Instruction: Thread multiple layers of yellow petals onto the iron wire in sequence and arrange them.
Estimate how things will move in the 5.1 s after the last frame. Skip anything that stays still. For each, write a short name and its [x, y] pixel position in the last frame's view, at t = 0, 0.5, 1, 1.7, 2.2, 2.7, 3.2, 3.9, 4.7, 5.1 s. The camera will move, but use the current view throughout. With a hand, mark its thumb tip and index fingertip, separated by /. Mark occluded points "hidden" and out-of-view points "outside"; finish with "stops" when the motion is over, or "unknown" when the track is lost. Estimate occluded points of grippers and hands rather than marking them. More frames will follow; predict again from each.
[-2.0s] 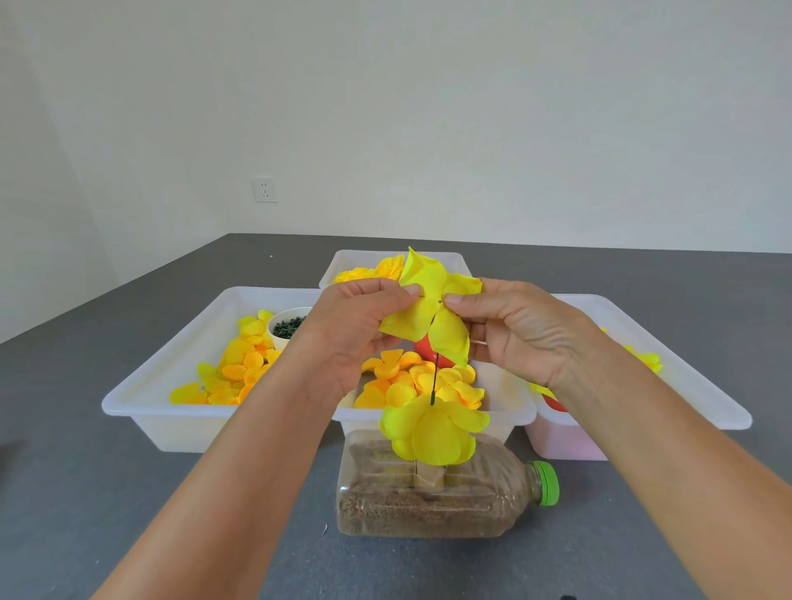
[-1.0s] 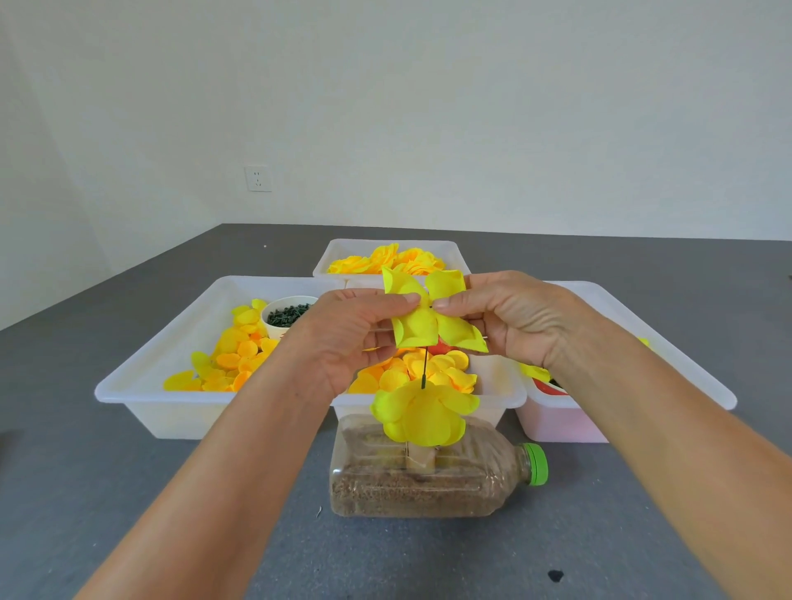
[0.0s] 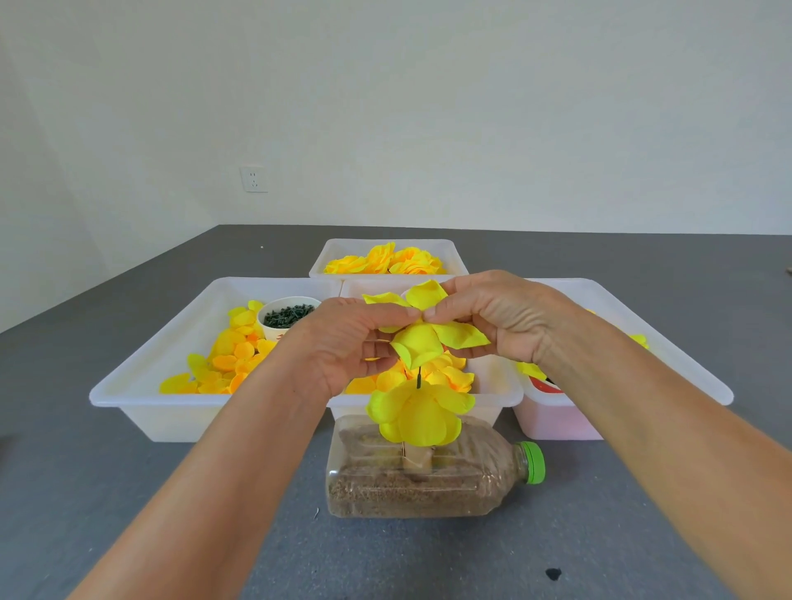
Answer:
yellow four-lobed petal layer: [422, 320] [422, 324] [426, 329] [428, 314] [423, 299] [431, 294] [437, 287] [434, 293] [424, 326] [423, 331]
left hand: [419, 316]/[414, 315] [417, 320]/[410, 320] [424, 328]/[412, 325] [416, 310]/[408, 316] [410, 297]/[404, 308] [424, 290]/[418, 293] [437, 302]/[400, 311] [431, 297]/[423, 301] [431, 326]/[419, 333] [425, 336]/[418, 337]
right hand: [417, 320]/[407, 305] [424, 333]/[419, 313] [424, 331]/[424, 313] [437, 308]/[443, 299] [445, 295]/[444, 294] [459, 267]/[467, 295] [473, 267]/[474, 296] [427, 296]/[427, 291] [419, 329]/[422, 327] [418, 334]/[417, 335]

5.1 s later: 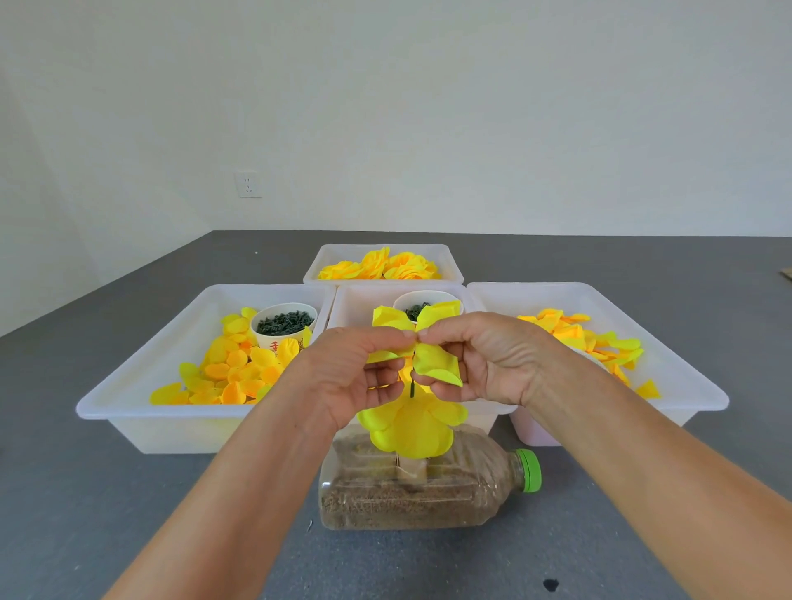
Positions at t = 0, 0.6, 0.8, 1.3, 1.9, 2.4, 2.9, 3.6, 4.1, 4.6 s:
yellow four-lobed petal layer: [416, 339] [415, 351] [414, 360] [415, 377] [415, 383] [414, 387] [413, 398] [412, 401] [417, 406] [415, 410]
left hand: [418, 344]/[411, 346] [406, 333]/[405, 338] [406, 346]/[407, 350] [407, 364]/[402, 364] [407, 368]/[399, 368] [407, 375]/[401, 370] [405, 389]/[395, 381] [405, 394]/[402, 347] [428, 397]/[420, 388] [424, 399]/[416, 393]
right hand: [411, 343]/[410, 343] [412, 356]/[415, 348] [412, 365]/[414, 350] [411, 381]/[407, 364] [413, 383]/[414, 373] [415, 392]/[418, 379] [415, 401]/[413, 388] [413, 406]/[418, 389] [417, 407]/[419, 390] [518, 309]/[523, 311]

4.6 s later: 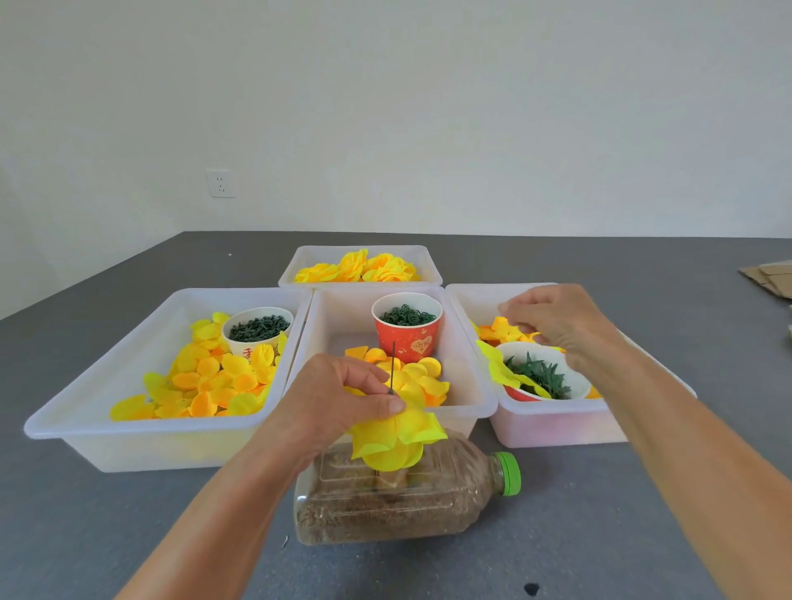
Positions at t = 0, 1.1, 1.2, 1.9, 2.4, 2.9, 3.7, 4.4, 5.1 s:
yellow four-lobed petal layer: [507, 372] [530, 304] [508, 308] [435, 329] [426, 319] [401, 307] [394, 331] [394, 343] [395, 350]
left hand: [402, 406]/[395, 400] [402, 407]/[394, 403] [402, 407]/[392, 402] [405, 407]/[400, 397] [395, 398]/[395, 375] [404, 294]/[395, 326] [392, 328]/[380, 320] [393, 349]/[386, 336] [394, 353]/[389, 342]
right hand: [496, 311]/[501, 313] [533, 298]/[543, 299] [511, 306]/[515, 301] [433, 331]/[444, 319] [423, 317]/[428, 309] [400, 309]/[412, 297] [389, 334]/[393, 322] [390, 344]/[393, 326] [391, 354]/[390, 337]

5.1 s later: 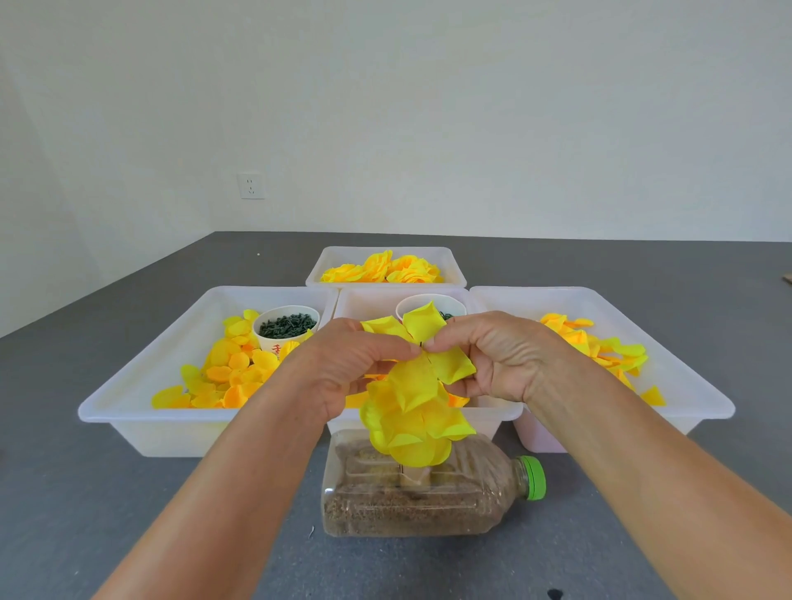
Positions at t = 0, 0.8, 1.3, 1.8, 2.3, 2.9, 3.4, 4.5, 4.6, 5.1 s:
yellow four-lobed petal layer: [422, 350] [421, 365] [417, 381] [417, 390] [417, 394] [416, 403] [419, 409] [421, 417] stops
left hand: [420, 353]/[416, 342] [409, 355]/[398, 351] [411, 373]/[401, 373] [410, 379]/[394, 375] [408, 385]/[392, 380] [409, 402]/[390, 395] [410, 402]/[423, 384] [426, 402]/[417, 403] [426, 400]/[415, 402] [427, 401]/[417, 409]
right hand: [418, 354]/[418, 337] [419, 363]/[416, 345] [418, 382]/[415, 360] [417, 391]/[416, 368] [417, 398]/[418, 372] [418, 407]/[417, 384] [416, 410]/[418, 383] [513, 332]/[510, 327] [569, 327]/[568, 330] [567, 361]/[601, 363]

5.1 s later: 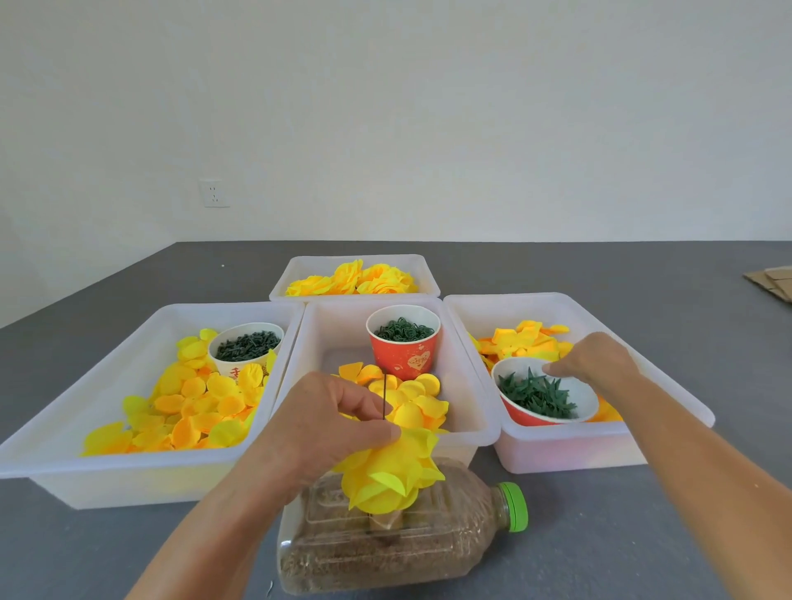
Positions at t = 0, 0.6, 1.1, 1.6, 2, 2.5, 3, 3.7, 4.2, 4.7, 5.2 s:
yellow four-lobed petal layer: [389, 450] [389, 450] [389, 450] [389, 450] [389, 450] [389, 450] [389, 450] [388, 462] [385, 449] [367, 472] [367, 472]
yellow four-lobed petal layer: hidden hidden [480, 319] [487, 297] [436, 324] [433, 330] [425, 331] [407, 351] [397, 361] [386, 338] [385, 355]
left hand: [395, 432]/[383, 445] [398, 430]/[381, 442] [398, 430]/[384, 441] [401, 440]/[388, 439] [400, 441]/[393, 435] [397, 440]/[391, 429] [377, 432]/[383, 419] [403, 461]/[393, 432] [388, 458]/[387, 410] [384, 346]/[384, 338] [389, 362]/[381, 354]
right hand: [545, 372]/[579, 374] [473, 355]/[473, 333] [488, 328]/[477, 313] [486, 314]/[495, 306] [426, 332]/[427, 337] [430, 339]/[433, 336] [428, 337]/[434, 337] [408, 347]/[415, 347] [394, 362]/[392, 354] [379, 342]/[383, 335] [380, 363]/[389, 360]

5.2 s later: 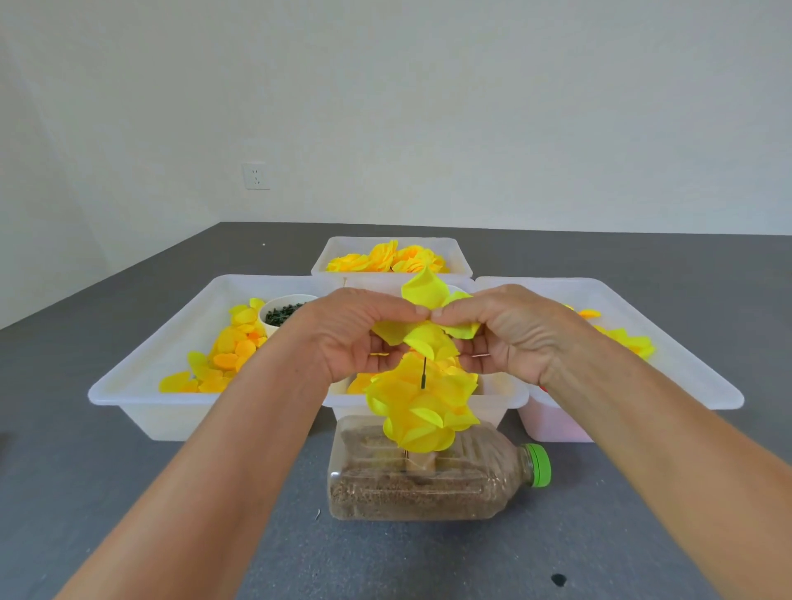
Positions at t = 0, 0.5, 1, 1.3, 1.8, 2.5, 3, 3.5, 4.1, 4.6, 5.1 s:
yellow four-lobed petal layer: [428, 315] [427, 328] [428, 329] [428, 333] [425, 334] [425, 345] [423, 364] [424, 371] [424, 377] [422, 389] [422, 394]
left hand: [433, 321]/[424, 315] [430, 327]/[425, 326] [428, 327]/[427, 325] [429, 332]/[424, 329] [427, 339]/[429, 334] [420, 346]/[419, 337] [414, 367]/[417, 349] [418, 374]/[418, 353] [419, 379]/[422, 359] [417, 392]/[416, 363] [423, 385]/[435, 381]
right hand: [423, 323]/[432, 320] [422, 334]/[428, 328] [423, 336]/[422, 328] [421, 336]/[420, 328] [420, 339]/[422, 329] [423, 355]/[424, 351] [420, 376]/[427, 369] [421, 375]/[428, 365] [422, 385]/[426, 375] [425, 397]/[429, 382] [412, 391]/[421, 378]

